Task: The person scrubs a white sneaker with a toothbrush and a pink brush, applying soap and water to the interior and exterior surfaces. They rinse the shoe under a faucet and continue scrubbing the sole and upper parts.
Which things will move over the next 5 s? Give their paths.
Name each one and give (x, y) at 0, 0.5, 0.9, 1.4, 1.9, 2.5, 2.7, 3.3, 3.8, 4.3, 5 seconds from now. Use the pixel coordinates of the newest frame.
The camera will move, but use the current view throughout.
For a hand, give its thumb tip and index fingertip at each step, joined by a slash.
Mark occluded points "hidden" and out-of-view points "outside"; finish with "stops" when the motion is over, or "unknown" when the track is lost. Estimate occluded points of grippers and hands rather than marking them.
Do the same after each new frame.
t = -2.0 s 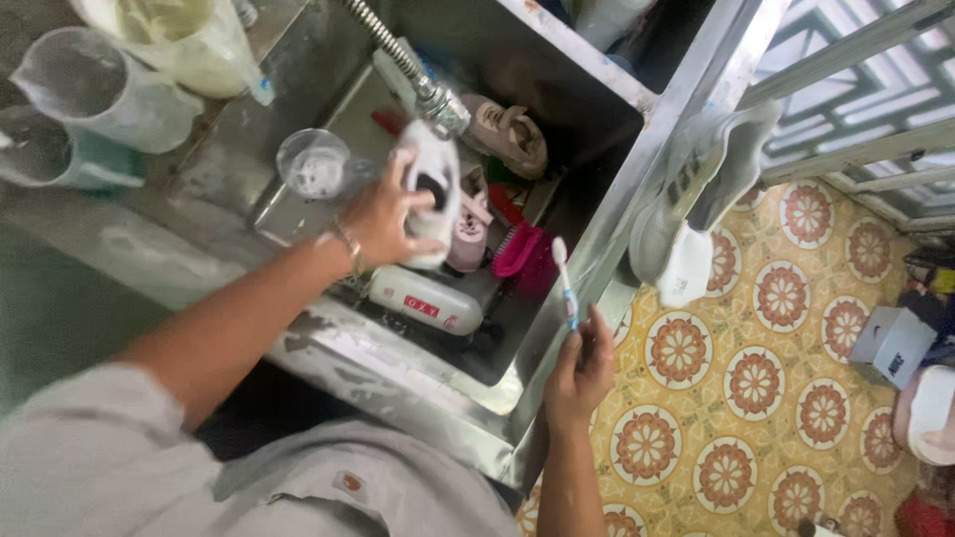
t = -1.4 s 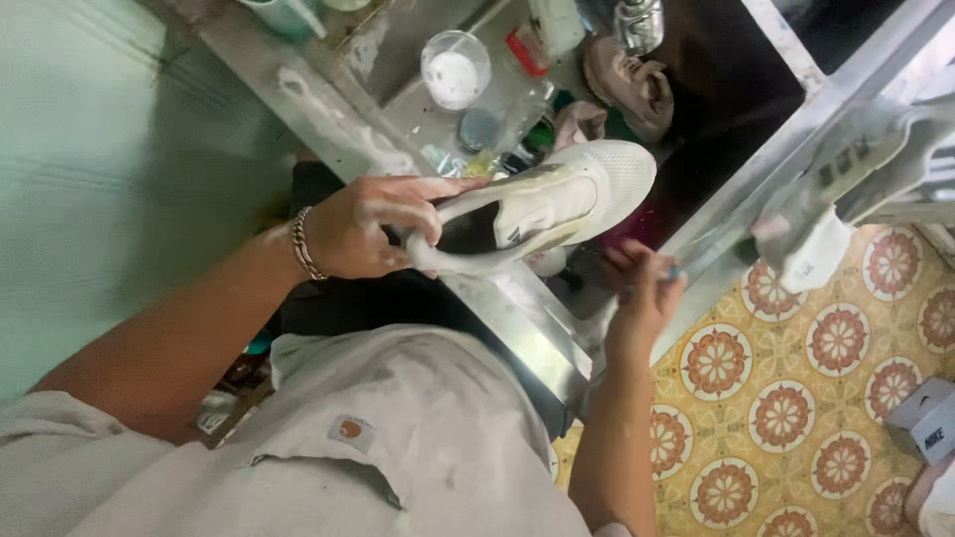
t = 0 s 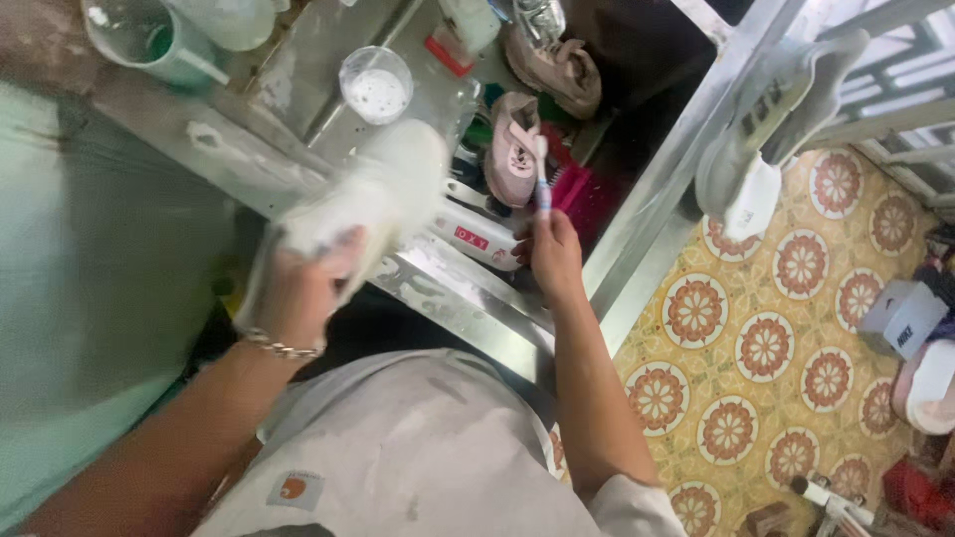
white sneaker with grey stripes: (358, 216) (328, 203) (326, 210) (297, 202) (304, 177) (331, 186) (385, 184) (434, 191) (447, 199) (441, 198) (441, 206)
blue and white toothbrush: (542, 186) (452, 94) (413, 104) stops
pink scrub brush: (575, 191) (575, 191) (573, 171) (571, 168) (373, 77) (483, 128) (496, 218) (441, 275) (510, 221) (494, 241) (507, 235)
left hand: (383, 219)/(350, 212) (357, 280)/(300, 296) (334, 299)/(289, 313) (296, 235)/(265, 248) (319, 261)/(282, 228) (362, 299)/(332, 272) (427, 292)/(389, 226) (460, 279)/(438, 250) (468, 319)/(448, 268) (474, 308)/(434, 265) (476, 307)/(427, 272)
right hand: (541, 210)/(527, 220) (446, 108)/(436, 118) (558, 173)/(589, 180) (570, 170)/(584, 181) (373, 108)/(383, 98) (509, 124)/(509, 125) (525, 207)/(508, 223) (416, 270)/(440, 286) (503, 204)/(509, 222) (483, 232)/(494, 244) (493, 224)/(499, 238)

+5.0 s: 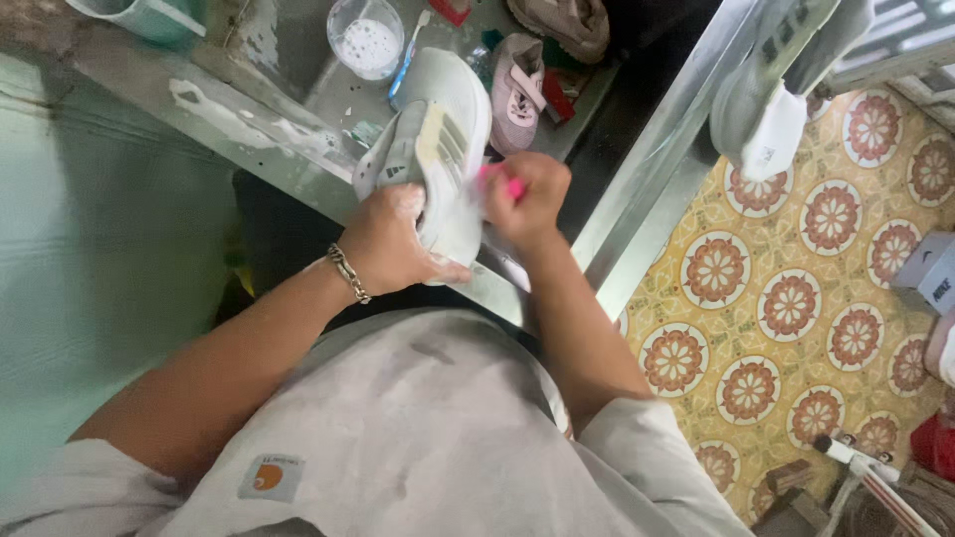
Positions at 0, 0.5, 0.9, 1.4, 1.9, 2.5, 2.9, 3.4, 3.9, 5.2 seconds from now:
white sneaker with grey stripes: (433, 157) (433, 155) (429, 159) (435, 267) (433, 275) (420, 273) (420, 263) (404, 274) (404, 270) (384, 192)
pink scrub brush: (501, 183) (493, 198) (487, 193) (542, 194) (506, 243) (504, 242) (544, 194) (510, 249) (548, 201) (436, 154)
left hand: (474, 263)/(422, 229) (471, 265)/(423, 228) (457, 262)/(416, 221) (435, 285)/(414, 294) (423, 294)/(395, 302) (415, 289)/(375, 293) (396, 281)/(375, 287) (387, 304)/(351, 294) (373, 302)/(336, 291) (430, 362)/(450, 258)
right hand: (489, 175)/(496, 190) (482, 196)/(494, 204) (474, 195)/(489, 206) (524, 198)/(539, 205) (482, 287)/(503, 276) (476, 296)/(502, 289) (529, 210)/(548, 214) (484, 294)/(511, 290) (542, 216)/(547, 209) (424, 161)/(453, 184)

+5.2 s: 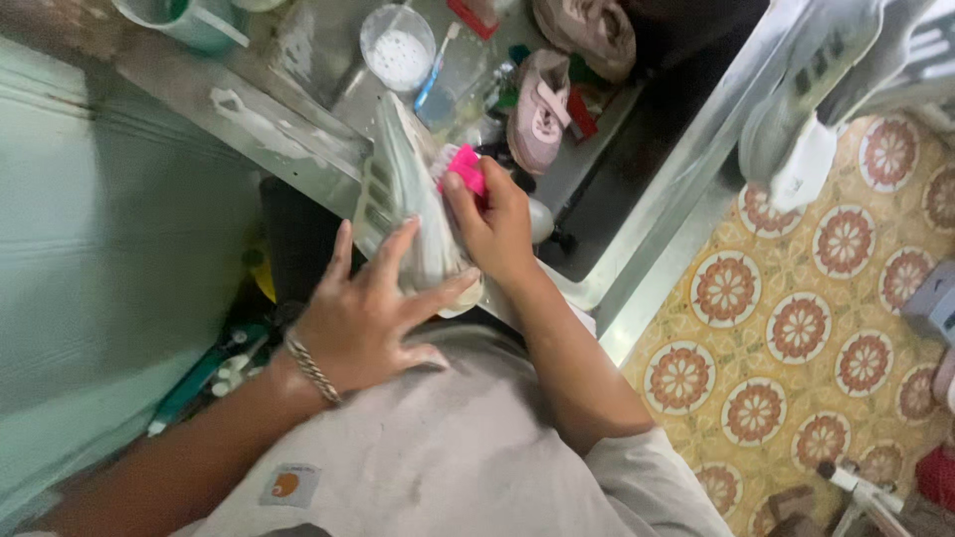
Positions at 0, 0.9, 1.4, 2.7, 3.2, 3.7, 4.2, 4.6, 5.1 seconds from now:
white sneaker with grey stripes: (410, 206) (291, 177) (430, 195) (473, 228) (493, 193) (490, 217) (497, 208) (495, 215) (450, 248)
pink scrub brush: (463, 172) (410, 63) (523, 139) (506, 202) (469, 232) (526, 228) (494, 247) (480, 269) (537, 218)
left hand: (446, 375)/(473, 274) (299, 261)/(248, 211) (427, 256)/(392, 157) (472, 258)/(475, 193) (450, 239)/(463, 184) (477, 282)/(483, 198) (490, 270)/(484, 197) (473, 292)/(481, 201) (435, 322)/(423, 230)
right hand: (451, 177)/(478, 200) (420, 78)/(421, 77) (544, 125)/(533, 141) (498, 199)/(513, 219) (437, 242)/(461, 264) (520, 226)/(536, 249) (473, 259)/(488, 274) (445, 296)/(473, 307) (536, 206)/(550, 241)

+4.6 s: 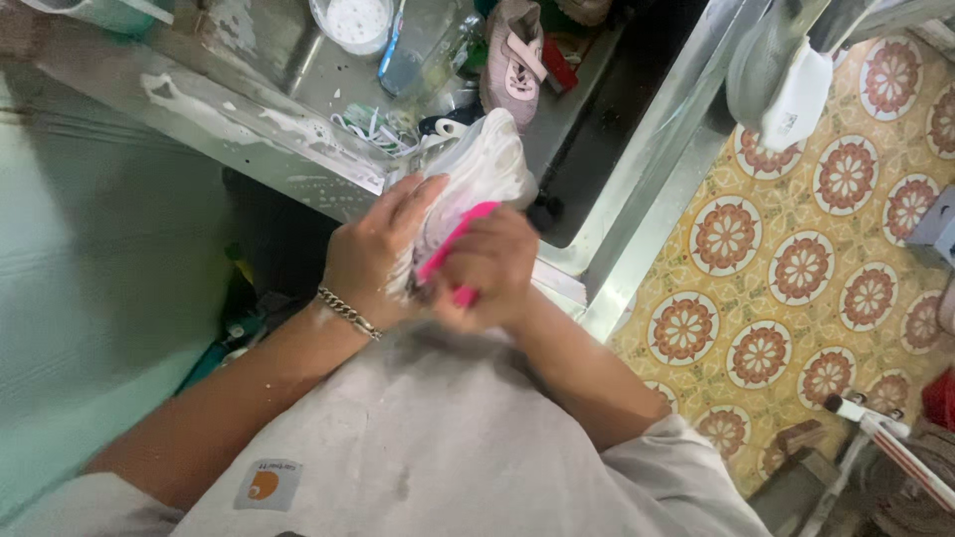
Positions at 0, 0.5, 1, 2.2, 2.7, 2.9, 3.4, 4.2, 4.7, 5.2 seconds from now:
white sneaker with grey stripes: (466, 191) (419, 233) (395, 237) (393, 235) (380, 251) (393, 230) (382, 235) (393, 220) (430, 174) (458, 152)
pink scrub brush: (455, 251) (513, 188) (438, 235) (478, 134) (401, 195) (474, 130) (424, 196) (427, 235) (480, 175) (431, 209)
left hand: (452, 275)/(448, 178) (413, 312)/(386, 218) (374, 318)/(357, 233) (368, 326)/(341, 247) (361, 310)/(344, 250) (364, 320)/(339, 240) (358, 319)/(334, 238) (372, 310)/(344, 225) (452, 233)/(416, 165) (477, 216)/(462, 152)
right hand: (421, 283)/(454, 290) (510, 176)/(529, 212) (416, 246)/(425, 267) (471, 130)/(472, 156) (379, 208)/(410, 230) (472, 125)/(487, 153) (417, 194)/(433, 218) (422, 231)/(449, 257) (475, 170)/(488, 194) (396, 222)/(418, 248)

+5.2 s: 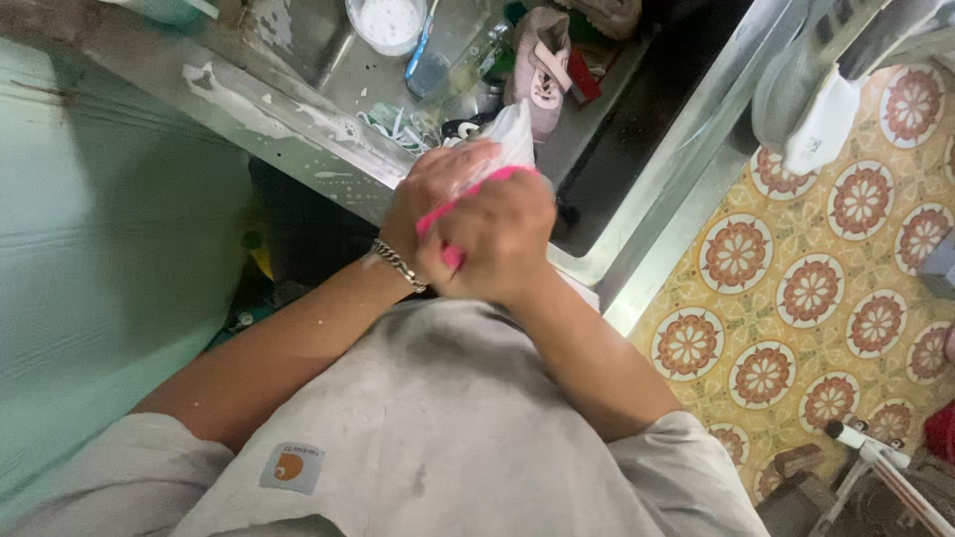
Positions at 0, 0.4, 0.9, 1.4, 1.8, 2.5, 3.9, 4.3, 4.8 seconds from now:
white sneaker with grey stripes: (492, 157) (491, 169) (502, 174) (496, 180) (484, 172) (470, 161) (486, 154) (509, 165) (462, 194)
pink scrub brush: (466, 212) (547, 202) (538, 232) (533, 231) (545, 218) (548, 235) (651, 208) (613, 172) (575, 154)
left hand: (506, 221)/(497, 157) (529, 247)/(526, 155) (516, 228)/(530, 158) (499, 204)/(507, 150) (496, 218)/(491, 148) (499, 250)/(430, 182) (559, 224)/(556, 193) (551, 166)/(529, 156) (548, 119)/(506, 93)
right hand: (431, 223)/(450, 249) (547, 191)/(553, 218) (527, 229)/(531, 256) (526, 225)/(526, 254) (546, 217)/(542, 225) (551, 218)/(557, 255) (649, 196)/(640, 240) (596, 171)/(597, 211) (541, 165)/(553, 187)

